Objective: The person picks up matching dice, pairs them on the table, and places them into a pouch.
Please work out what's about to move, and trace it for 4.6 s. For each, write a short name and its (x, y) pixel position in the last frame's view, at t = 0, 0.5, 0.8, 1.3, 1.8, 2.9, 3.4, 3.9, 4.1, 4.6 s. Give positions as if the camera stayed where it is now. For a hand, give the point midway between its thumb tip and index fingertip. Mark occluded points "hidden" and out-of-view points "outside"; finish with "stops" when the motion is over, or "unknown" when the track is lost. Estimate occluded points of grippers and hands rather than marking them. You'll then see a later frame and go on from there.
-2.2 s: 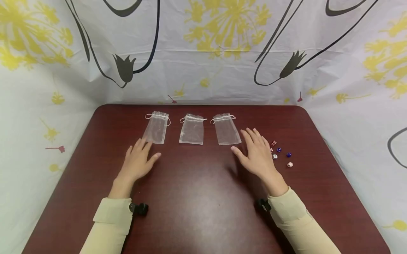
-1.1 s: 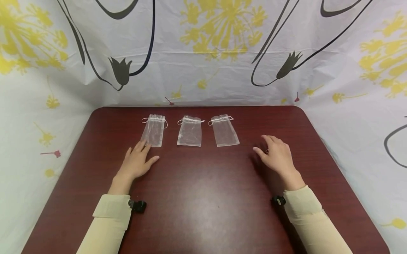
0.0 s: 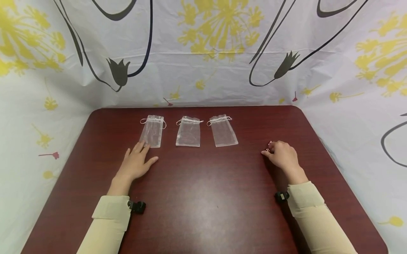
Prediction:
red die: (268, 150) (267, 149) (264, 146) (253, 145) (230, 155) (197, 168) (187, 173) (182, 180) stops
right hand: (270, 154) (269, 152) (266, 148) (254, 147) (232, 156) (198, 170) (188, 176) (185, 184) (185, 184) (200, 168)

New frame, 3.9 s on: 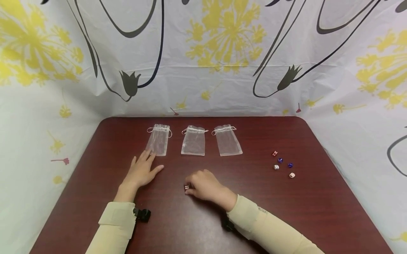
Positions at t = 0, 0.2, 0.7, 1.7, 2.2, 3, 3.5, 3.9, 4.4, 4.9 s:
red die: (275, 153) (275, 153) (275, 153) (275, 153) (275, 153) (275, 153) (275, 153) (277, 153) (272, 150) (263, 151)
right hand: (190, 192) (190, 191) (205, 175) (239, 161) (259, 153) (274, 149) (277, 152) (276, 155) (273, 151) (264, 153)

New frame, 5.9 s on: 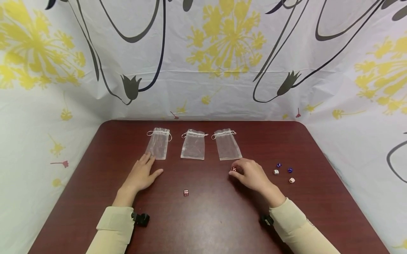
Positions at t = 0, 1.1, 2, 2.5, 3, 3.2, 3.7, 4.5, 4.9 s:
red die: (234, 169) (208, 187) stops
sheer white drawstring pouch: (158, 143) (158, 143) (158, 143) (158, 143) (158, 144) (157, 145) (171, 142) (198, 148) (199, 148)
right hand: (234, 171) (209, 191) (211, 180) (213, 174) (211, 172) (210, 172) (208, 167) (216, 142) (217, 139)

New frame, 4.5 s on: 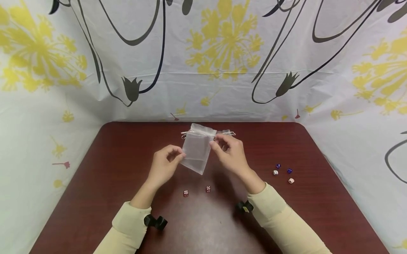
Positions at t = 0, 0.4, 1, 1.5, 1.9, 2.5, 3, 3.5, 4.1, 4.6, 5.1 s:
red die: (186, 193) (186, 193) (186, 193) (186, 193) (186, 193) (186, 193) (186, 193) (185, 192) (186, 190) (199, 172) (209, 164)
sheer white drawstring pouch: (198, 148) (199, 148) (202, 152) (196, 155) (191, 153) (187, 148) (187, 152) (187, 154) (185, 156) stops
left hand: (188, 155) (189, 152) (193, 148) (194, 149) (188, 147) (180, 146) (179, 147) (179, 150) (178, 152) stops
right hand: (215, 142) (216, 139) (215, 145) (207, 149) (204, 151) (198, 165) (190, 182) (187, 193) (187, 192) (200, 175) (210, 166)

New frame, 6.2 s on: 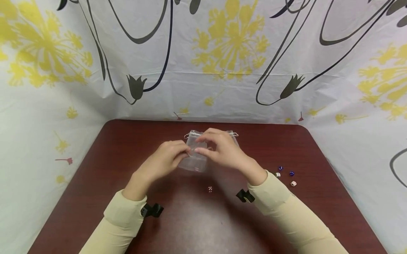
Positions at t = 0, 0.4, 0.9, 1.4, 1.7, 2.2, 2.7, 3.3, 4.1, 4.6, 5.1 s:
red die: (197, 169) (192, 167) (193, 159) (192, 160) (190, 162) (191, 163) (191, 165) (191, 166) (194, 163) (199, 166) hidden
red die: (210, 189) (210, 189) (210, 189) (210, 189) (210, 189) (210, 189) (211, 189) (212, 183) (221, 146) (213, 139) hidden
sheer white drawstring pouch: (195, 158) (190, 157) (188, 149) (187, 149) (186, 152) (186, 153) (187, 154) (186, 155) (190, 152) (196, 155) (198, 156)
left hand: (193, 155) (188, 151) (187, 143) (186, 143) (186, 145) (187, 146) (187, 148) (186, 149) (189, 145) (198, 149) (201, 149)
right hand: (199, 147) (206, 148) (216, 158) (218, 164) (213, 176) (211, 188) (209, 192) (213, 185) (220, 150) (212, 143) (209, 144)

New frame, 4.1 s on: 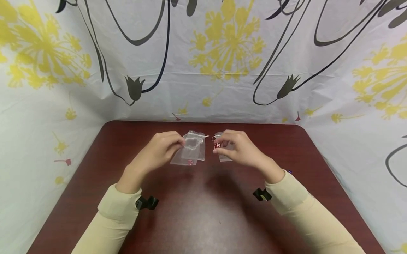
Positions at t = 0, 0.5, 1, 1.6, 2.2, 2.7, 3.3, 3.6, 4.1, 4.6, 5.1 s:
red die: (218, 145) (210, 138) hidden hidden hidden hidden hidden hidden hidden hidden hidden
sheer white drawstring pouch: (188, 152) (194, 154) (196, 156) (196, 153) (192, 151) (171, 151) (155, 152) (158, 151) (161, 150) stops
left hand: (187, 145) (195, 148) (199, 148) (194, 144) (170, 140) (144, 142) (128, 144) (132, 139) (139, 128) (157, 137) (178, 145)
right hand: (217, 149) (210, 142) (206, 143) (210, 147) (214, 141) (198, 141) (178, 142) (178, 137) (179, 132) (194, 135) (219, 139)

